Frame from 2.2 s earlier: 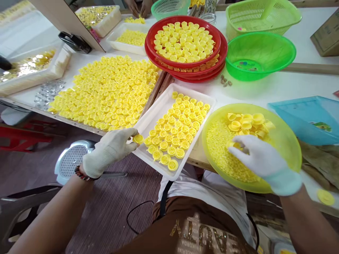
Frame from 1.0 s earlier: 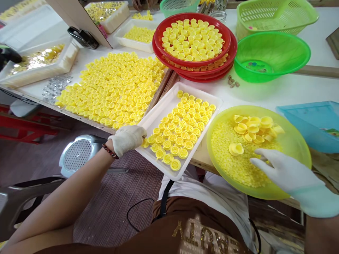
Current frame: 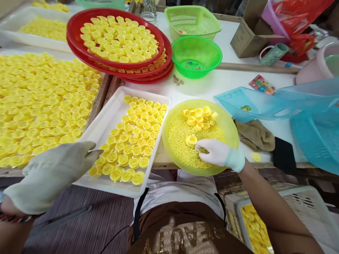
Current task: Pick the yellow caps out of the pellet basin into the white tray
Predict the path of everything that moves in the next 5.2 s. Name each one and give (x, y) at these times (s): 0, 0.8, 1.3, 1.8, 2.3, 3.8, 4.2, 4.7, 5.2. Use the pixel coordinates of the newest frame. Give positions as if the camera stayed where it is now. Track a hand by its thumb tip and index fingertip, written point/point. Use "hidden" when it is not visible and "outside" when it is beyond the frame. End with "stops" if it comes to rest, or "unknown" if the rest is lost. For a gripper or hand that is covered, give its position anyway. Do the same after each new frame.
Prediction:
yellow plastic cap: (191, 140) hidden hidden (144, 112) (123, 102) stops
yellow plastic cap: hidden hidden hidden hidden hidden (192, 129) (191, 132) (192, 134) (184, 130)
left hand: (99, 150)/(94, 153) (195, 143)/(194, 138) (195, 143)/(197, 139) (147, 113)/(150, 111) (122, 108)/(122, 104) (185, 138)/(186, 126) (188, 136)/(187, 130) (193, 139)/(194, 131) (183, 136)/(188, 123)
right hand: (202, 153)/(198, 155) (208, 139)/(203, 141) (197, 140)/(195, 141) (208, 142)/(204, 136) (206, 145)/(201, 140) (197, 134)/(193, 134) (199, 131)/(195, 126) (203, 131)/(197, 127) (205, 141)/(202, 140)

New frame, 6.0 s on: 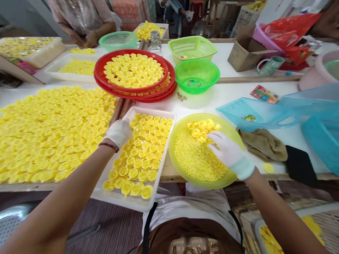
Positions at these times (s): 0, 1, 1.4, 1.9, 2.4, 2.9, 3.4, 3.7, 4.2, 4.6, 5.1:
yellow plastic cap: hidden (188, 146) (194, 148) (193, 150) (193, 150) (123, 134) (127, 134) (129, 134) stops
left hand: (132, 128)/(129, 126) (187, 151)/(189, 145) (190, 152)/(194, 146) (189, 153)/(193, 148) (189, 153)/(192, 148) (125, 137)/(123, 134) (130, 136)/(128, 135) (142, 135)/(144, 132) (181, 148)/(182, 143) (190, 152)/(190, 144) (195, 157)/(199, 149)
right hand: (210, 144)/(205, 138) (203, 166)/(201, 163) (199, 150)/(194, 145) (201, 146)/(193, 145) (209, 151)/(206, 151) (213, 140)/(213, 144) (199, 152)/(194, 148) (201, 166)/(203, 160) (197, 151)/(194, 149) (202, 163)/(202, 161) (196, 153)/(196, 152)

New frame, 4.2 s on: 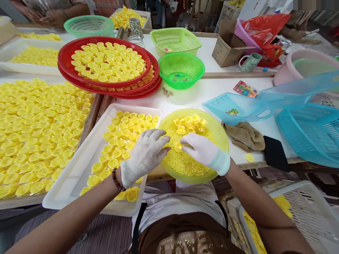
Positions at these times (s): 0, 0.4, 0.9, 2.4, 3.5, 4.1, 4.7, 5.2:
yellow plastic cap: (178, 147) (179, 145) hidden hidden (104, 143) (104, 143) hidden hidden
yellow plastic cap: hidden hidden hidden (182, 145) (184, 145) (182, 148) (122, 139) (99, 153)
left hand: (167, 147)/(168, 141) (177, 149)/(177, 142) (182, 155)/(186, 146) (102, 145)/(102, 147) (182, 148)/(185, 143) (184, 153)/(183, 145) (125, 144)/(126, 137) (96, 154)/(97, 155)
right hand: (183, 148)/(181, 147) (190, 160)/(190, 158) (183, 150)/(183, 149) (187, 140)/(188, 146) (190, 148)/(185, 141) (190, 145)/(187, 144) (193, 153)/(192, 150) (187, 145)/(185, 142)

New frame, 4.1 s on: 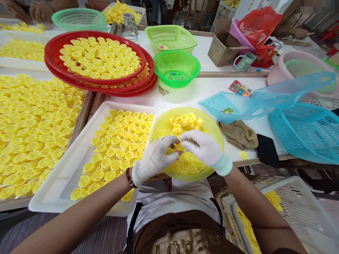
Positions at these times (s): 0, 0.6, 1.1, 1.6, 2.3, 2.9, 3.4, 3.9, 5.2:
yellow plastic cap: (177, 147) (116, 137) (92, 152) (91, 152) (89, 151) (89, 151) hidden hidden hidden
yellow plastic cap: hidden hidden hidden (176, 131) (175, 147) (173, 148) (176, 146) (180, 143) hidden
left hand: (179, 152)/(179, 144) (119, 143)/(120, 135) (89, 153)/(89, 154) (124, 148)/(122, 148) (173, 151)/(170, 147) (174, 152)/(173, 147) (176, 150)/(177, 144) (177, 147)/(176, 140) unknown
right hand: (185, 143)/(182, 142) (189, 151)/(188, 148) (183, 143)/(181, 140) (175, 133)/(177, 136) (185, 161)/(185, 157) (187, 145)/(181, 142) (174, 147)/(180, 144) (180, 147)/(178, 139) (182, 161)/(185, 162)

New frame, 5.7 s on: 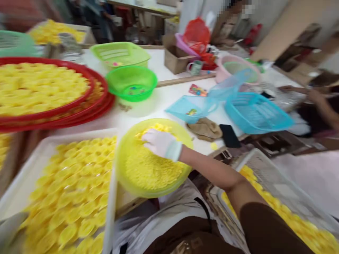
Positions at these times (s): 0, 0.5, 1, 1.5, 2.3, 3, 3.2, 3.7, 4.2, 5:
yellow plastic cap: hidden (136, 153) (145, 166) (145, 165) (145, 169) outside outside hidden hidden outside
right hand: (143, 146)/(144, 146) (140, 149)/(144, 150) (163, 171)/(162, 168) (153, 164)/(147, 162) (154, 167)/(152, 168) (166, 168)/(169, 167) (166, 168)/(169, 166) (162, 155)/(162, 156) (156, 125)/(159, 131) (164, 173)/(161, 171)

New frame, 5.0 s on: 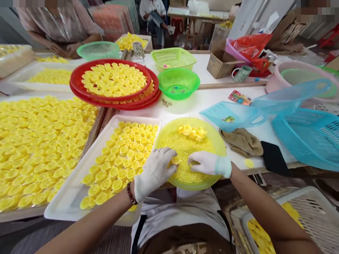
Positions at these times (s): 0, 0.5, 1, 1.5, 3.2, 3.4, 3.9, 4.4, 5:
yellow plastic cap: (175, 160) (177, 160) (168, 159) (68, 193) (84, 190) stops
yellow plastic cap: hidden hidden hidden hidden (180, 165) (178, 166) (181, 162) (179, 158) (177, 159)
left hand: (174, 164)/(175, 160) (176, 163)/(176, 158) (168, 162)/(167, 154) (69, 196)/(72, 192) (176, 171)/(176, 165) (176, 172)/(176, 166) (178, 166)/(178, 160) (178, 162)/(178, 155) (174, 162)/(177, 155)
right hand: (191, 169)/(189, 167) (186, 155)/(182, 155) unknown

